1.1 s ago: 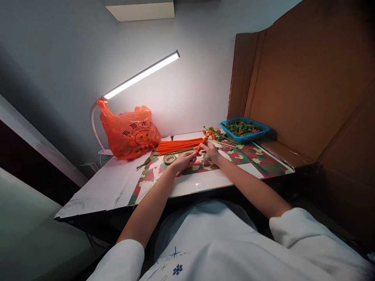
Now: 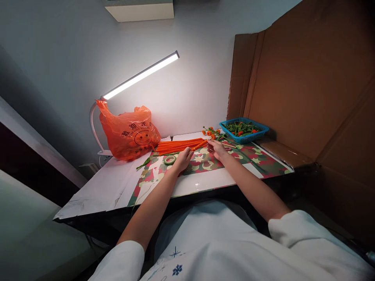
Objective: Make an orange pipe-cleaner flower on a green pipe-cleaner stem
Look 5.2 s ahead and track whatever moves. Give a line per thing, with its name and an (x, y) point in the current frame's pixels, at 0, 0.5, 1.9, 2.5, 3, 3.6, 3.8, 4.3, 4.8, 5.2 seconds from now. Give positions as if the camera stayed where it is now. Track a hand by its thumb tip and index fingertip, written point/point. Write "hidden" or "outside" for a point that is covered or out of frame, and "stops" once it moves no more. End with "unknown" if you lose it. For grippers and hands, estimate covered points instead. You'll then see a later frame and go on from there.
folded orange pipe cleaner: (199, 146) (199, 147) (197, 154) (196, 151) (196, 149) (197, 152) (197, 154) (196, 151) (197, 146) (198, 147)
left hand: (193, 152)/(189, 156) (193, 152)/(190, 156) (192, 154)/(191, 156) (189, 155)/(190, 148) (191, 153)/(189, 149) (191, 154)/(190, 153) (194, 156)/(192, 155) (189, 152)/(188, 153) (187, 149)/(188, 151) (190, 151)/(191, 152)
right hand: (206, 140)/(208, 141) (206, 142)/(210, 141) (202, 155)/(203, 150) (200, 155)/(203, 150) (203, 152)/(205, 148) (203, 153)/(205, 149) (202, 155)/(204, 149) (200, 151)/(203, 150) (207, 139)/(208, 147) (203, 143)/(206, 145)

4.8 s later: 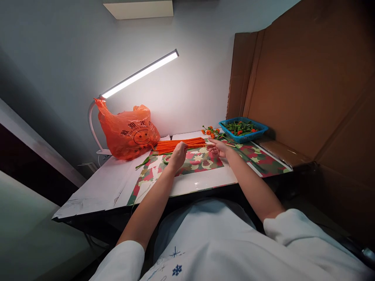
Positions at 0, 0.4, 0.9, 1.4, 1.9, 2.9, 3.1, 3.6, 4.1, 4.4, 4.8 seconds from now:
folded orange pipe cleaner: (196, 145) (197, 146) (199, 149) (199, 149) (197, 152) (194, 156) (194, 155) (196, 157) (197, 156) (196, 155) (193, 156)
left hand: (187, 148)/(188, 150) (190, 151)/(190, 152) (195, 154)/(193, 155) (195, 154)/(193, 157) (196, 154)/(194, 158) (193, 159)/(191, 157) (193, 158)/(192, 158) (195, 160)/(192, 159) (196, 158)/(194, 159) (198, 158)/(196, 156) (198, 161)/(194, 157)
right hand: (207, 138)/(208, 147) (203, 142)/(206, 144) (200, 146)/(204, 146) (201, 148)/(202, 147) (201, 147)/(200, 151) (201, 156)/(199, 158) (201, 155)/(199, 158) (201, 158)/(199, 159) (200, 159)/(200, 159) (197, 152)/(201, 158) (196, 157)/(198, 163)

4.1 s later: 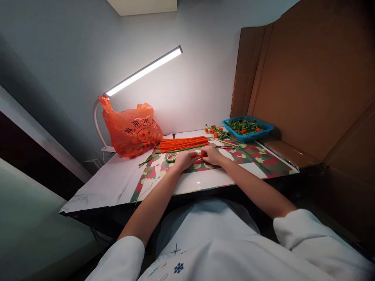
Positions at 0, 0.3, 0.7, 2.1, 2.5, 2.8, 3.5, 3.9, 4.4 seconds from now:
right hand: (203, 158)/(203, 158) (200, 151)/(203, 157) (198, 156)/(200, 161) (199, 157)/(201, 159) (198, 157)/(199, 159) (197, 159)/(200, 159) (197, 155)/(200, 160) (195, 158)/(198, 161) (194, 159)/(198, 162)

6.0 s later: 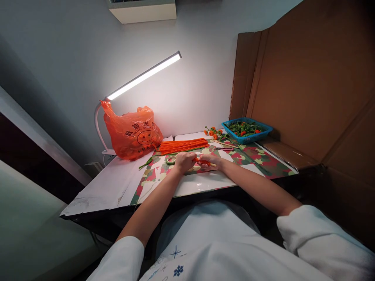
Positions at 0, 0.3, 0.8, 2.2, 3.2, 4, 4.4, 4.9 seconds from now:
folded orange pipe cleaner: (202, 162) (202, 161) (198, 157) (199, 155) (196, 156) (197, 159) (198, 157) (195, 155)

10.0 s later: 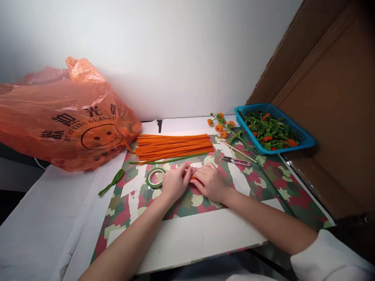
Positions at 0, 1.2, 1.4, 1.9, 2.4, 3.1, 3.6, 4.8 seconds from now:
folded orange pipe cleaner: (193, 180) (199, 181) (198, 180) (198, 181) (198, 183) (206, 183) stops
left hand: (190, 169)/(189, 172) (197, 180)/(192, 189) (196, 180)/(197, 180) (194, 182)/(194, 183) (196, 184)/(193, 193) (198, 186)/(195, 193) stops
right hand: (191, 179)/(195, 182) (200, 182)/(204, 183) (200, 182)/(203, 184) (200, 182)/(203, 186) (203, 181)/(201, 186) (201, 184)/(202, 186) (201, 183)/(204, 189) (204, 185)/(204, 188)

